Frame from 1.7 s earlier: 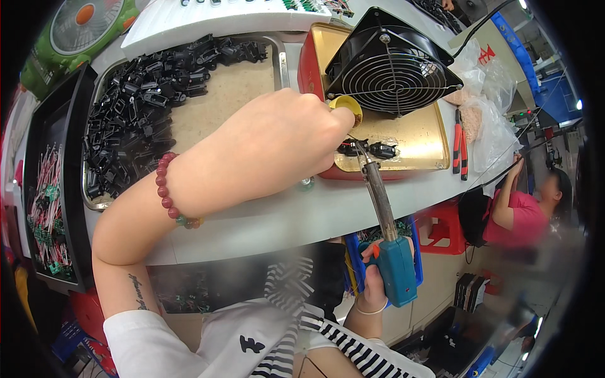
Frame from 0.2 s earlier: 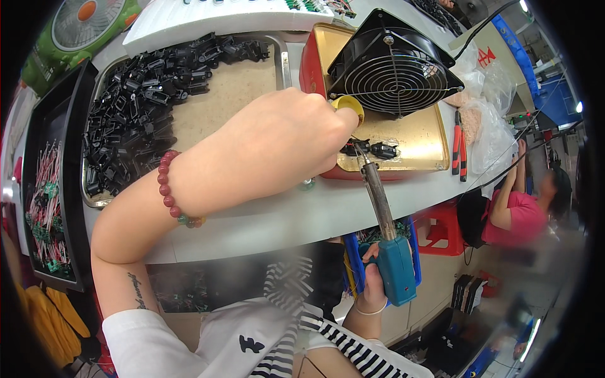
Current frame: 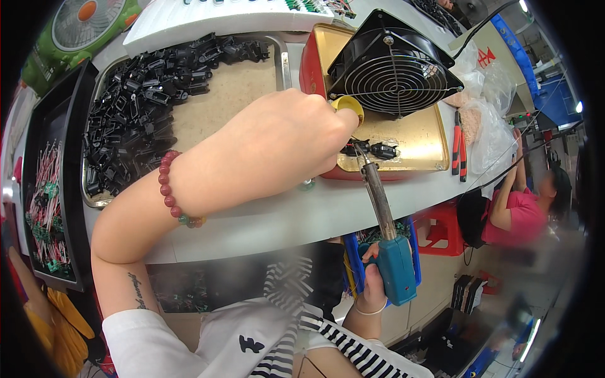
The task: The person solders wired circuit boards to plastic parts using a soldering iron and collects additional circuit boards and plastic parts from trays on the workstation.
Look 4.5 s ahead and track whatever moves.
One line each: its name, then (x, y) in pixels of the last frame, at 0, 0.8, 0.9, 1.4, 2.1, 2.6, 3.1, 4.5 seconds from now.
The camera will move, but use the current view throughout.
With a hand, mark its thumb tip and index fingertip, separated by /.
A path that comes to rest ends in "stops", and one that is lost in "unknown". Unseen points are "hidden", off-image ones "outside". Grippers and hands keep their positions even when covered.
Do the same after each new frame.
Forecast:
teal soldering gun: (392, 247) (411, 250) (410, 251) (415, 250) (413, 240) (413, 235) (413, 238) (415, 232)
green circuit board with red and white wires: hidden (321, 111) (325, 112) (129, 97) (30, 120) (20, 165) (32, 143) (58, 138)
small black plastic part: (354, 147) (354, 147) (354, 147) (357, 159) (83, 74) (66, 106) (77, 102) hidden
right hand: (369, 263)/(373, 253) (382, 273)/(395, 242) (383, 272)/(394, 244) (390, 271)/(398, 246) (393, 256)/(397, 236) (394, 252)/(399, 232) (393, 256)/(400, 233) (397, 251)/(400, 226)

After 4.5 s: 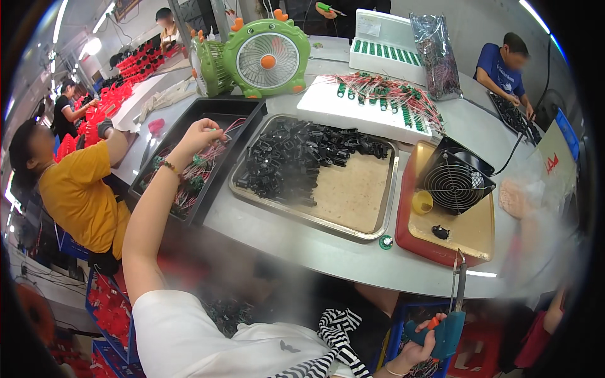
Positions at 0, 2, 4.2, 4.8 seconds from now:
left hand: (221, 132)/(218, 131) (220, 141)/(218, 142) (215, 129)/(216, 124) (215, 143)/(213, 142)

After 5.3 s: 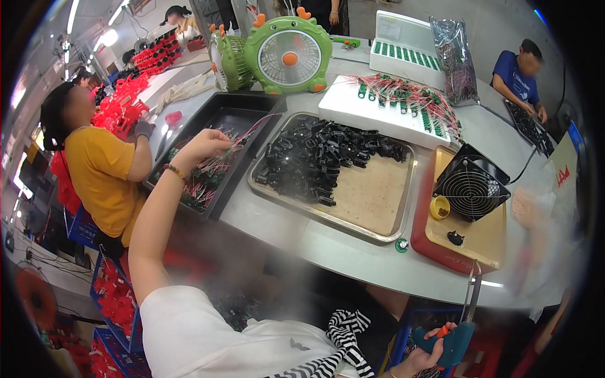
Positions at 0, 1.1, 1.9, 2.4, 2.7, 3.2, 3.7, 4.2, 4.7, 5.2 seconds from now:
teal soldering gun: (462, 329) (460, 329) (459, 331) (458, 333) (460, 329) (457, 327) (454, 327) (454, 329) stops
left hand: (230, 144)/(230, 145) (233, 159)/(227, 155) (317, 187)/(318, 172) (343, 184)/(348, 153) stops
right hand: (442, 340)/(455, 322) (440, 339)/(453, 322) (436, 331)/(449, 314) (433, 331)/(448, 314) (432, 332)/(447, 314) (433, 337)/(450, 320) (433, 338)/(449, 319) (432, 340)/(449, 321) (430, 342)/(447, 323) (429, 345)/(444, 325)

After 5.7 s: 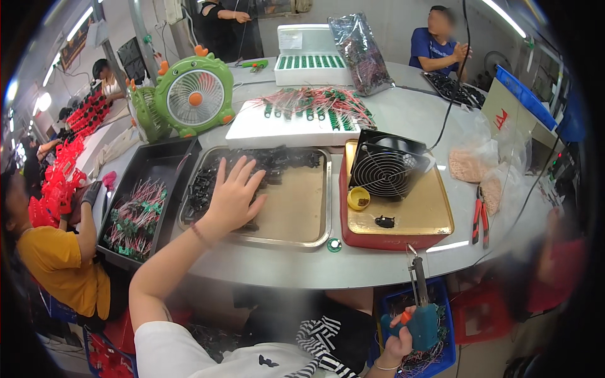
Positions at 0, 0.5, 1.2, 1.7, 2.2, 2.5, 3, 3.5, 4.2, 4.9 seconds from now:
teal soldering gun: (424, 311) (423, 331) (415, 330) (421, 344) (464, 326) (473, 318) (493, 319) (502, 288) (440, 317) (456, 295)
left hand: (262, 195)/(261, 173) outside (247, 376)/(243, 355) (282, 365)/(295, 355) (314, 335)/(316, 330) (248, 301)/(252, 301) (272, 262)/(273, 261) (290, 248)/(291, 247) (265, 301)/(263, 297) (309, 135)/(307, 133)
right hand: (404, 330)/(415, 306) (397, 348)/(411, 326) (370, 349)/(385, 325) (388, 358)/(406, 335) (435, 347)/(458, 319) (450, 339)/(468, 312) (472, 338)/(487, 308) (482, 312)/(491, 284) (410, 331)/(429, 310) (434, 316)/(442, 294)

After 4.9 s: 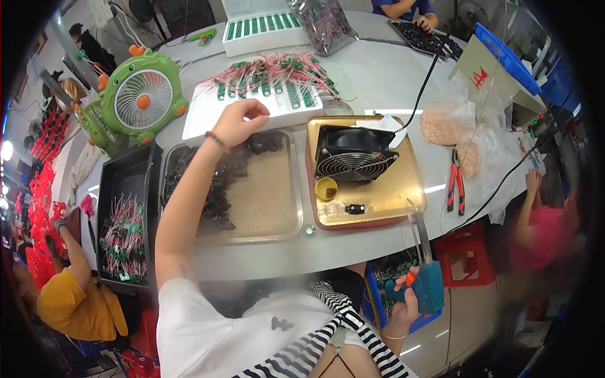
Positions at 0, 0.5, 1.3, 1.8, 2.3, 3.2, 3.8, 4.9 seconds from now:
teal soldering gun: (428, 271) (435, 278) (437, 269) (436, 274) (439, 275) (438, 283) stops
green circuit board with red and white wires: hidden hidden hidden hidden hidden (257, 89) (273, 137) (278, 168)
left hand: (266, 120)/(263, 117) (241, 86)/(241, 86) (262, 87)/(257, 85) (298, 98)/(292, 99) (267, 97)/(262, 103) (265, 95)/(263, 102) (271, 139)/(265, 140) (279, 69)/(277, 74)
right hand: (408, 291)/(416, 268) (413, 296)/(422, 276) (417, 288)/(425, 268) (415, 293)/(423, 274) (418, 292)/(426, 274) (416, 300)/(426, 280) stops

